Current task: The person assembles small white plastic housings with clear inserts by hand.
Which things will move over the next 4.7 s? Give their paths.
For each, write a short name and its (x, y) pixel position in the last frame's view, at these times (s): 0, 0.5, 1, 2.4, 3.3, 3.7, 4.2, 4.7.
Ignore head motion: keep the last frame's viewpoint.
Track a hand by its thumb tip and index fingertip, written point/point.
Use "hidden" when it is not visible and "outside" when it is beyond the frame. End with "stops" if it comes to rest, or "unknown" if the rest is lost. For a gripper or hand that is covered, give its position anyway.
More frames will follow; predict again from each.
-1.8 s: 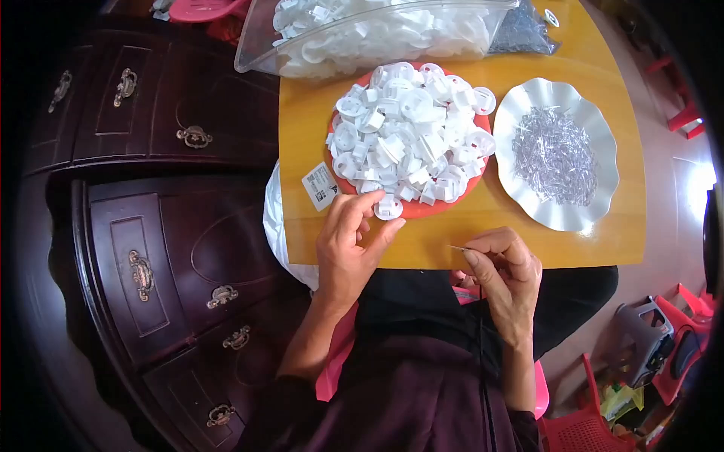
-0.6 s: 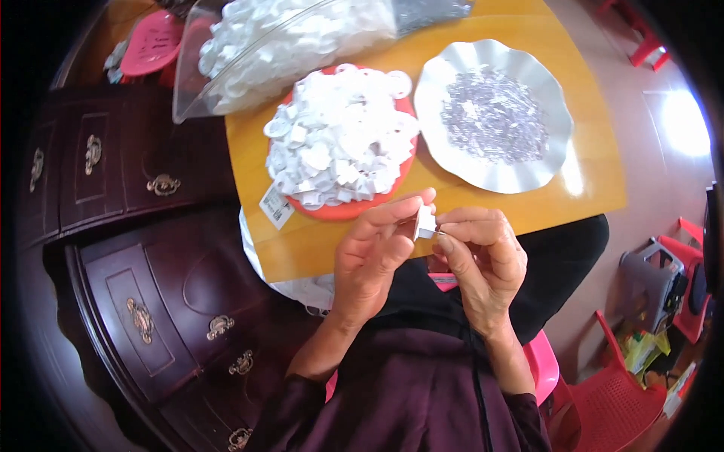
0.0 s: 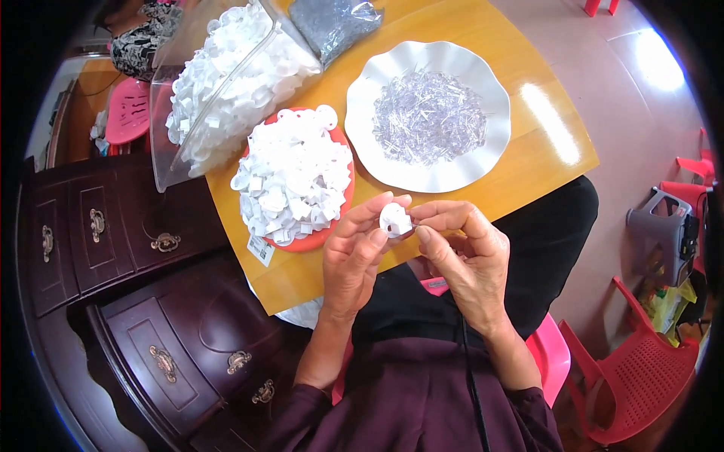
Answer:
clear plastic insert: hidden hidden hidden hidden hidden hidden (396, 213) (377, 245)
right hand: (419, 232)/(426, 226) (420, 228)/(427, 223) (418, 238)/(426, 231) (442, 167)/(453, 163) (430, 161)/(434, 153) (429, 154)/(429, 145) (401, 209)/(411, 190) (390, 254)/(393, 237)

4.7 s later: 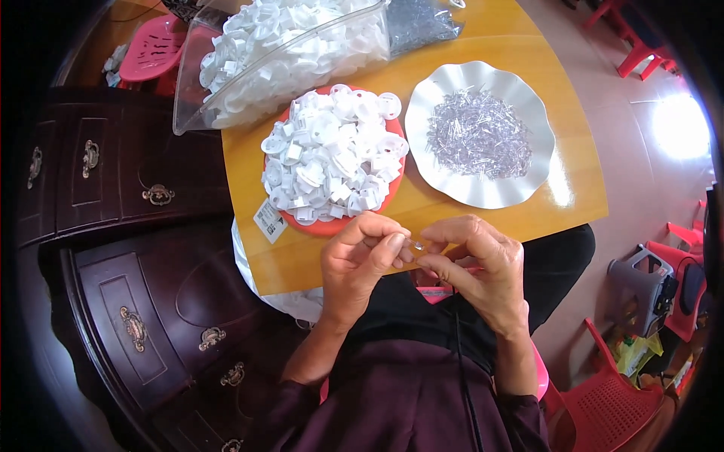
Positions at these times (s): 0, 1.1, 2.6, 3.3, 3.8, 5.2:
white plastic housing: hidden hidden (384, 221) (396, 232) (408, 241) (420, 244)
clear plastic insert: (415, 244) (439, 235) (402, 227) (416, 237) (428, 242) (431, 244)
left hand: (398, 238)/(403, 235) (360, 225)/(342, 211) (388, 240)/(368, 224) (404, 249)/(384, 237) (416, 259)/(397, 246) (418, 266)/(415, 233)
right hand: (426, 256)/(434, 240) (443, 241)/(452, 235) (408, 235)/(410, 231) (427, 240)/(425, 238) (441, 244)/(438, 244) (439, 246)/(437, 242)

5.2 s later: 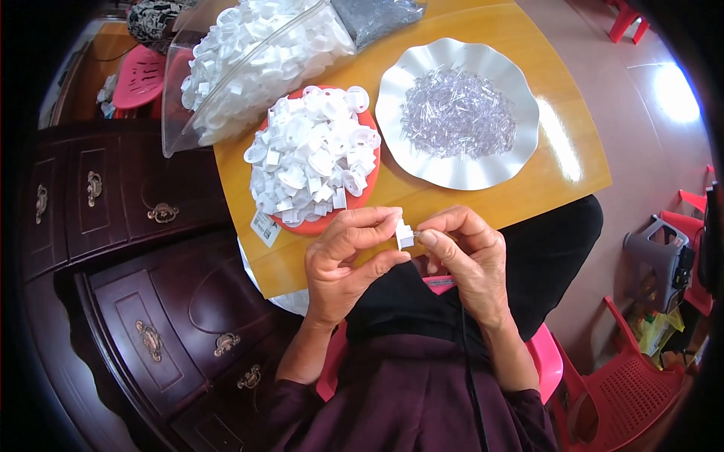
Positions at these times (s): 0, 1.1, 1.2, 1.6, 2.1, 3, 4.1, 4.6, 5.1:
white plastic housing: hidden hidden hidden hidden hidden (322, 207) (360, 215) (374, 211) (376, 217)
clear plastic insert: hidden hidden hidden hidden (414, 211) (381, 227) (375, 233) (395, 221) (395, 222)
left hand: (405, 257)/(396, 224) (299, 120)/(294, 92) (344, 161)/(347, 137) (407, 220)/(413, 205) (404, 222)/(408, 202) (335, 217)/(325, 203) (361, 228)/(345, 193) (385, 228)/(352, 201) (384, 232)/(351, 213)
right hand: (425, 235)/(423, 231) (441, 164)/(448, 159) (441, 163)/(447, 159) (448, 164)/(456, 159) (425, 215)/(433, 209) (388, 233)/(388, 228) (382, 237)/(389, 230) (407, 224)/(406, 223) (408, 223)/(405, 223)

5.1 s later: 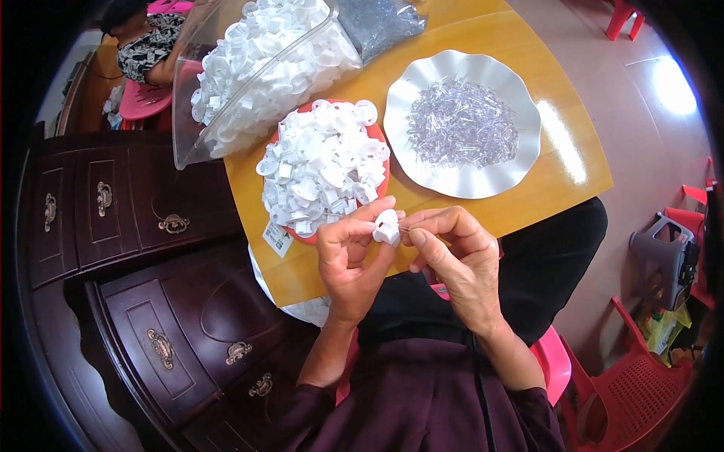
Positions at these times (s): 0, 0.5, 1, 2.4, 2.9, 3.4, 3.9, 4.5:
white plastic housing: (386, 227) hidden hidden (402, 238) (412, 241) (420, 249) (282, 87) hidden
clear plastic insert: (405, 232) (406, 233) (407, 234) (417, 237) (424, 238) hidden hidden hidden
right hand: (417, 232)/(414, 232) (420, 235)/(416, 235) (420, 238)/(417, 236) (426, 242)/(426, 235) (434, 235)/(433, 233) (434, 247)/(435, 247) (440, 196)/(446, 178) (438, 198)/(442, 176)

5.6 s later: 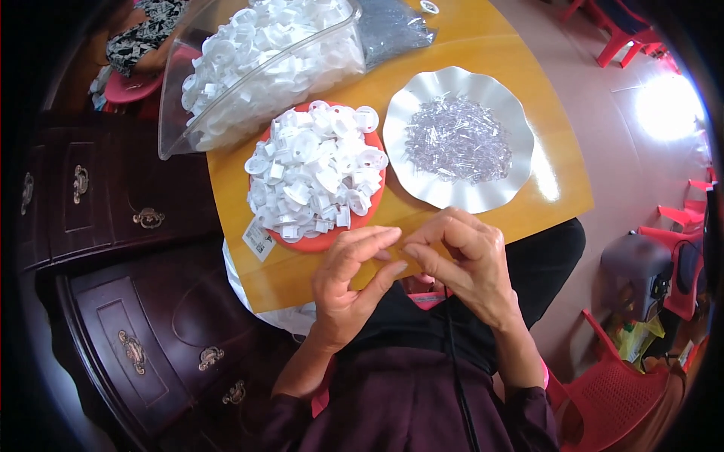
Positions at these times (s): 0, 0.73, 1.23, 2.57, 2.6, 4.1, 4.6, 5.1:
white plastic housing: hidden hidden hidden (381, 233) (382, 234) (392, 243) (399, 249) (412, 255)
clear plastic insert: (400, 249) (391, 257) hidden (399, 246) (400, 246) (409, 249) (414, 249) (423, 253)
left hand: (398, 260)/(394, 234) (377, 251)/(381, 239) (376, 254)/(386, 245) (368, 239)/(367, 237) (369, 240)/(367, 237) (391, 262)/(387, 223) (398, 270)/(396, 232) (406, 279)/(404, 239)
right hand: (410, 251)/(423, 243) (401, 260)/(406, 244) (397, 265)/(393, 247) (406, 256)/(414, 248) (406, 256)/(414, 249) (413, 258)/(421, 252) (417, 257)/(424, 249) (431, 257)/(429, 251)

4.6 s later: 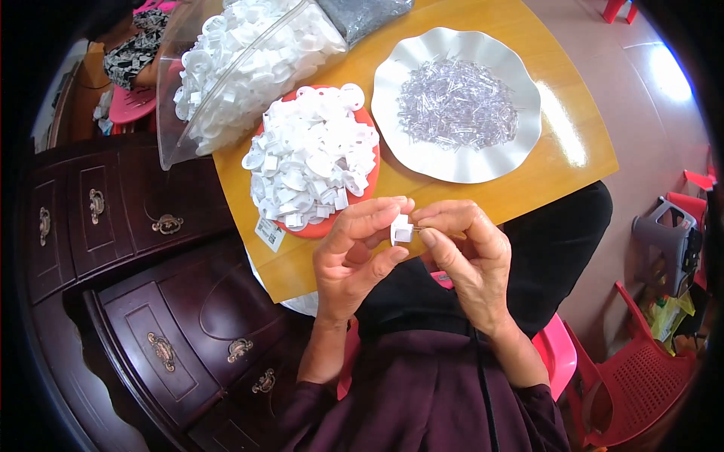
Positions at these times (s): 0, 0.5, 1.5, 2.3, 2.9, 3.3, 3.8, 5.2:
white plastic housing: (400, 229) (414, 235) hidden hidden hidden hidden hidden hidden
clear plastic insert: hidden hidden hidden hidden (433, 183) (398, 229) (408, 217) (389, 217)
left hand: (402, 252)/(393, 212) (412, 261)/(402, 219) (186, 68)/(168, 43) (339, 151)/(329, 126) (328, 171)/(321, 161) (367, 212)/(369, 198) (383, 229)/(374, 181) (356, 221)/(368, 175)
right hand: (421, 237)/(428, 227) (435, 236)/(434, 230) (440, 148)/(444, 136) (460, 143)/(463, 138) (448, 185)/(439, 185) (414, 230)/(408, 221) (420, 220)/(415, 209) (398, 226)/(402, 215)

